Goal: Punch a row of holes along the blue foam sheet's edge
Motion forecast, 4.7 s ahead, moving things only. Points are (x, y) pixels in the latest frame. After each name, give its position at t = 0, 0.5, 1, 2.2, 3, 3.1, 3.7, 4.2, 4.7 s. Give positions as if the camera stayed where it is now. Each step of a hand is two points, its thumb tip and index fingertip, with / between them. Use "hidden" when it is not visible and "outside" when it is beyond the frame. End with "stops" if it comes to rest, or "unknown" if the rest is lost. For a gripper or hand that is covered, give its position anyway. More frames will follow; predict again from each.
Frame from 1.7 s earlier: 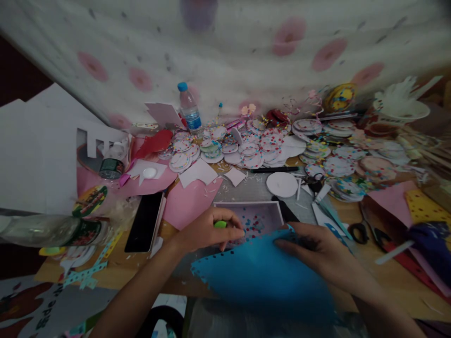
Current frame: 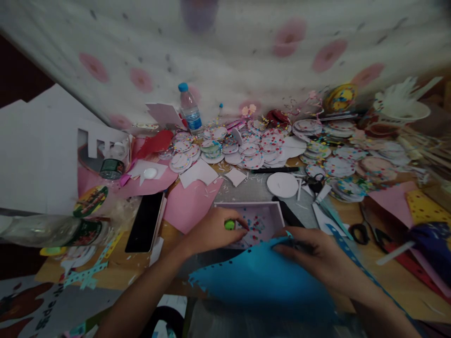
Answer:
blue foam sheet: (262, 282) (270, 278) (271, 274) (268, 271) (265, 280) (265, 279) stops
small green hole punch: (230, 224) (238, 216) (241, 228) (237, 233) (236, 242) stops
left hand: (246, 232)/(248, 230) (244, 221)/(250, 216) (243, 230)/(248, 226) (243, 246)/(245, 234) (242, 257)/(243, 243) (242, 257)/(243, 243) (246, 256)/(245, 239) (247, 258)/(247, 243) (247, 260)/(245, 247)
right hand: (274, 245)/(273, 248) (283, 243)/(282, 251) (276, 237)/(272, 240) (271, 231)/(265, 232) (269, 240)/(267, 244) (269, 238)/(266, 241) (271, 234)/(263, 230) (270, 235)/(264, 235) (270, 235)/(269, 241)

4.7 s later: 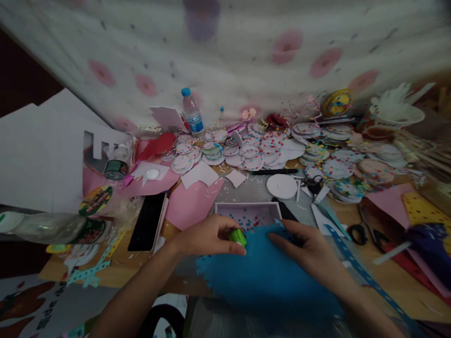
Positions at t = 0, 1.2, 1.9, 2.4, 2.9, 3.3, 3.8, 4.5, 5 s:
blue foam sheet: (266, 273) (267, 282) (267, 282) (271, 281) (272, 298) (269, 302) outside (265, 287) (226, 252)
small green hole punch: (238, 238) (240, 229) (242, 235) (226, 209) (216, 229) (167, 283) hidden hidden hidden
shallow white box with confetti: (248, 217) (248, 217) (248, 217) (248, 217) (248, 217) (248, 217) (247, 234) (235, 183) (235, 181)
left hand: (247, 257)/(244, 244) (243, 240)/(249, 232) (253, 257)/(249, 238) (237, 212)/(237, 215) (212, 221)/(223, 227) (181, 251)/(174, 270) (209, 238)/(198, 253) (211, 187)/(207, 183) (195, 191)/(196, 191)
right hand: (268, 233)/(268, 239) (241, 250)/(243, 227) (262, 244)/(256, 244) (270, 242)/(265, 242) (270, 246)/(266, 243) (270, 249)/(269, 246) (304, 333)/(297, 330) (305, 252)/(302, 243) (266, 262)/(267, 247)

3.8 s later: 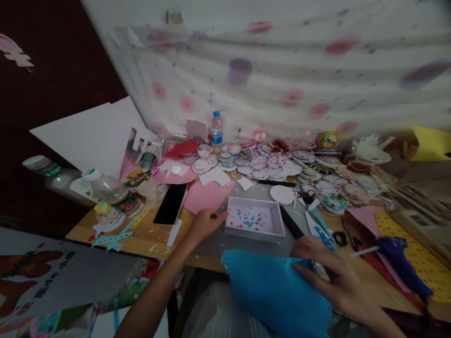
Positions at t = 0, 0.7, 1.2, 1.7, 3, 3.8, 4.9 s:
blue foam sheet: (278, 291) (269, 246) (233, 238) (237, 249) (231, 252) stops
shallow white box with confetti: (254, 220) (246, 182) stops
black utility knife: (293, 226) (293, 226) (293, 226) (293, 226) (281, 222) (256, 213) (276, 244)
left hand: (227, 213)/(217, 225) (227, 183)/(223, 180) (212, 185)/(213, 186) (242, 209)/(248, 203) (252, 231)/(249, 202) (251, 221)/(244, 198) (251, 222)/(245, 199)
right hand: (294, 264)/(290, 264) (298, 220)/(296, 217) (268, 242)/(268, 235) (275, 256)/(273, 244) (288, 228)/(281, 219) (269, 232)/(257, 211) (308, 283)/(279, 241)

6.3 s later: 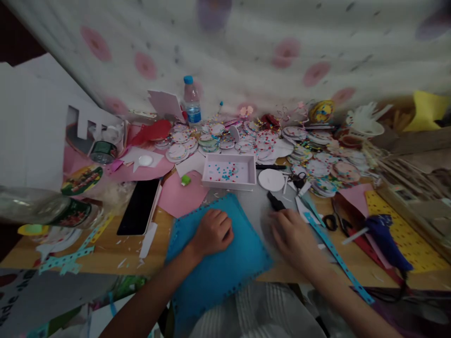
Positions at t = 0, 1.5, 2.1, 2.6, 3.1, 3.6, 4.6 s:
blue foam sheet: (217, 259) (217, 259) (217, 259) (217, 259) (217, 259) (217, 259) (218, 247)
black utility knife: (279, 207) (279, 211) (240, 204) (245, 215) (274, 255) (325, 272) (290, 217)
left hand: (230, 224)/(229, 227) (234, 225)/(234, 201) (233, 226)/(229, 200) (233, 226)/(231, 197) (234, 226)/(230, 197) (233, 225)/(232, 201) (180, 198)/(177, 186)
right hand: (270, 224)/(268, 216) (286, 222)/(283, 208) (247, 212)/(238, 195) (256, 232)/(243, 209) (299, 288)/(271, 248) (326, 283)/(308, 247) (245, 215)/(240, 211)

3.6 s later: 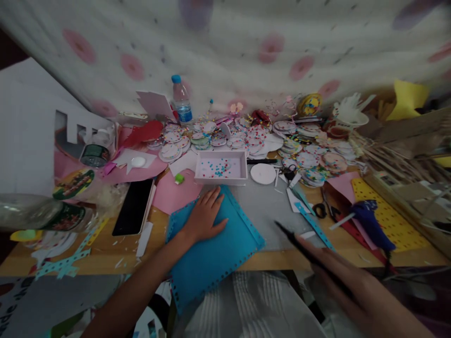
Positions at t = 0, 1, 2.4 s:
black utility knife: (310, 255) (278, 207) (278, 207)
left hand: (227, 220)/(225, 196) (172, 197)/(169, 185) (235, 230)/(228, 199)
right hand: (313, 267)/(295, 235) (237, 210)/(232, 206) (239, 205)/(243, 214)

